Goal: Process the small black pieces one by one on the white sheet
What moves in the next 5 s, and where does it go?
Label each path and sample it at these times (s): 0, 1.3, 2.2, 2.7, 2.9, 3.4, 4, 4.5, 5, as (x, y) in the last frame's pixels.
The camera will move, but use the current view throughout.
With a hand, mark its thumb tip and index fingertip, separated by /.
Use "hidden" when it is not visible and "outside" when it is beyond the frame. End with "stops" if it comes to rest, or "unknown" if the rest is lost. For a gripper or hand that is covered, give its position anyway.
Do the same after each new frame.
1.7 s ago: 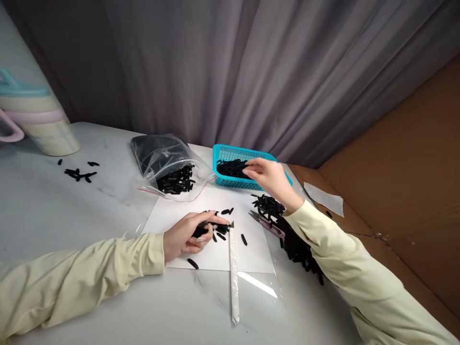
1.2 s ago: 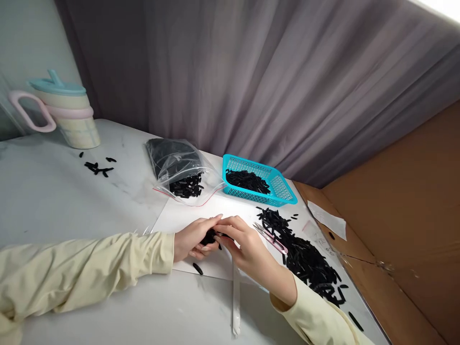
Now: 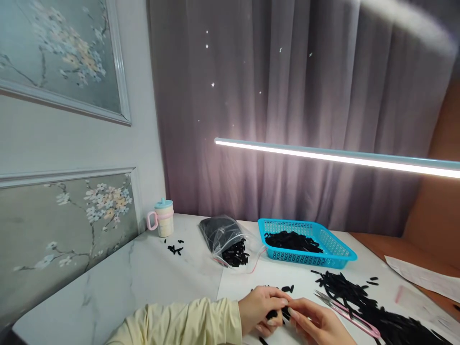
small black piece: (287, 310) (286, 315) (286, 315) (285, 314) (289, 298) hidden hidden hidden hidden
small black piece: hidden hidden hidden hidden hidden hidden (272, 308) (298, 315) (296, 319)
handful of small black pieces: (272, 314) (271, 323) (272, 326) (271, 323) (266, 314) (265, 307) (264, 313) (267, 319) (271, 325)
left hand: (290, 302)/(295, 305) (287, 306)/(295, 306) (285, 307)/(293, 309) (283, 307)/(292, 304) (276, 295)/(290, 300) (273, 284)/(280, 304) (276, 286)/(275, 304) (289, 303)/(297, 319) (290, 323)/(302, 321)
right hand: (288, 307)/(281, 312) (292, 314)/(289, 316) (289, 308)/(289, 332) (290, 312)/(288, 325) (296, 294)/(294, 300) (271, 280)/(270, 284) (270, 309)/(264, 311) (297, 304)/(306, 327) (301, 311)/(300, 324)

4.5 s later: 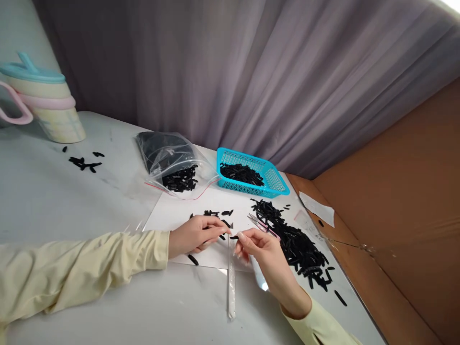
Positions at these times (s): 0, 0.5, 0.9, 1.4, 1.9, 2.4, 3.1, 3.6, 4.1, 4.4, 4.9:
small black piece: (234, 238) (231, 239) (228, 248) (236, 241) (237, 253) (235, 251) (255, 177) hidden hidden hidden hidden
small black piece: hidden hidden hidden hidden hidden hidden hidden hidden (213, 228) (236, 245) (230, 247)
left hand: (229, 229)/(230, 236) (224, 242)/(234, 237) (222, 238)/(230, 223) (225, 243)/(230, 239) (228, 250)/(231, 255) (225, 251)/(231, 250) (219, 216)/(227, 230) (218, 210)/(214, 234) (226, 210)/(220, 233) (230, 236)/(230, 239) (224, 249)/(228, 248)
right hand: (237, 231)/(237, 244) (239, 237)/(233, 243) (234, 250)/(222, 234) (233, 247)/(240, 238) (233, 253)/(244, 260) (233, 252)/(242, 262) (256, 176)/(255, 175) (217, 231)/(208, 232) (220, 231)/(215, 236) (234, 249)/(234, 246) (235, 251)/(230, 247)

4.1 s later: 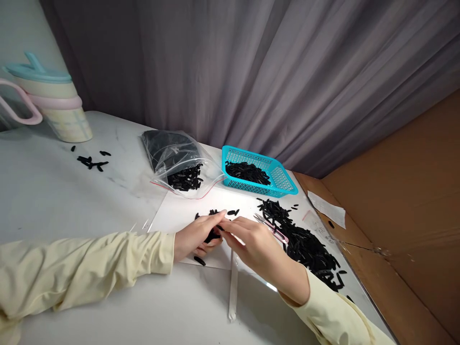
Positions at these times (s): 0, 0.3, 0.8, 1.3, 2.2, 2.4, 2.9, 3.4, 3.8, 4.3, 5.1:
small black piece: (218, 228) (242, 246) (236, 248) (238, 246) (235, 247) (235, 248) (236, 246) (235, 244) (237, 247) (237, 248) (233, 246)
handful of small black pieces: (211, 236) (210, 236) (206, 246) (206, 243) (206, 246) stops
left hand: (231, 211)/(226, 233) (236, 237)/(236, 240) (230, 250)/(234, 249) (225, 243)/(231, 244) (225, 246)/(232, 244) (226, 247)/(232, 245) (226, 247)/(234, 246) (228, 247)/(232, 247) (228, 249)/(234, 249) (228, 248)/(235, 248) (227, 247)/(232, 247)
right hand: (226, 232)/(220, 237) (240, 251)/(240, 247) (241, 253)/(236, 248) (245, 245)/(242, 241) (243, 251)/(242, 241) (243, 251)/(241, 240) (245, 248)/(243, 242) (241, 248)/(239, 245) (242, 251)/(237, 248) (243, 251)/(236, 248) (240, 250)/(238, 252)

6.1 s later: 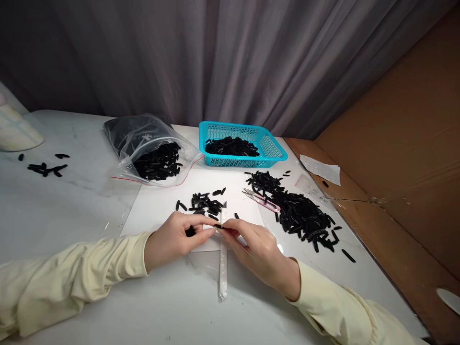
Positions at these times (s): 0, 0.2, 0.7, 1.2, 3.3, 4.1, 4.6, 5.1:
small black piece: (218, 226) (219, 226) (219, 225) (233, 135) hidden hidden hidden hidden
handful of small black pieces: (190, 231) (189, 230) (188, 230) (197, 222) (198, 207) (208, 214) (204, 207) (222, 208)
left hand: (212, 229)/(219, 228) (212, 227)/(218, 228) (212, 227)/(219, 230) (215, 206)/(217, 220) (206, 218)/(214, 187) (215, 234)/(224, 193) (196, 243)/(211, 187) (226, 224)/(234, 208)
right hand: (225, 230)/(223, 231) (226, 230)/(224, 231) (227, 231)/(221, 229) (240, 144)/(233, 135) (234, 228)/(217, 210) (232, 228)/(231, 201) (211, 217)/(213, 182) (287, 195)/(277, 181)

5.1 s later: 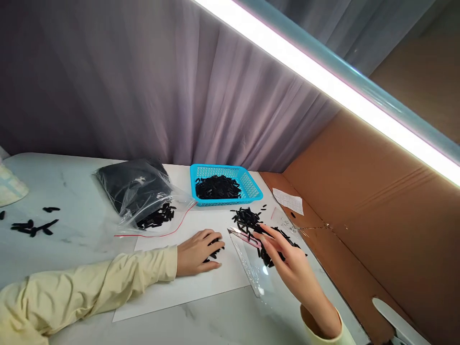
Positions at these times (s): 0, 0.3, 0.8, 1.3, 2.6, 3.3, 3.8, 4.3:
handful of small black pieces: (214, 249) (217, 253) (216, 234) (203, 227) (200, 235) (198, 236) (201, 244) (202, 250)
left hand: (219, 265)/(225, 248) (224, 259)/(221, 253) (228, 238)/(218, 240) (210, 211)/(209, 227) (215, 221)/(208, 233) (217, 220)/(213, 236) (221, 225)/(210, 243) (217, 234)/(222, 238)
right hand: (265, 241)/(257, 226) (269, 252)/(259, 243) (249, 258)/(237, 245) (205, 236)/(208, 213) (217, 229)/(210, 225) (223, 233)/(218, 231) (218, 239)/(210, 239) (230, 230)/(228, 236)

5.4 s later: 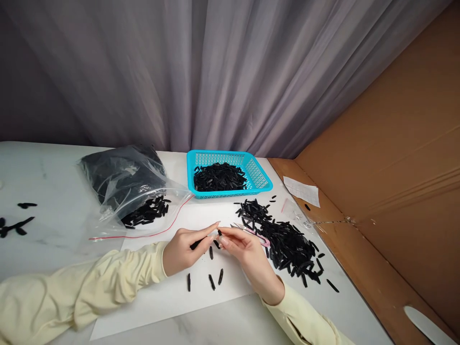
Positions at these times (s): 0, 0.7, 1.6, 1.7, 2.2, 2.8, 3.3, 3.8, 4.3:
left hand: (211, 238)/(219, 223) (211, 241)/(225, 231) (210, 238)/(219, 237) (209, 238)/(218, 238) (210, 239)/(221, 237) (209, 240)/(220, 235) (209, 240)/(223, 230) (211, 240)/(224, 225) (209, 220)/(216, 220)
right hand: (220, 239)/(218, 229) (226, 236)/(227, 233) (224, 236)/(224, 235) (225, 235)/(225, 235) (224, 237)/(225, 233) (223, 242)/(225, 228) (223, 241)/(228, 228) (228, 233)/(236, 221) (222, 199)/(221, 199)

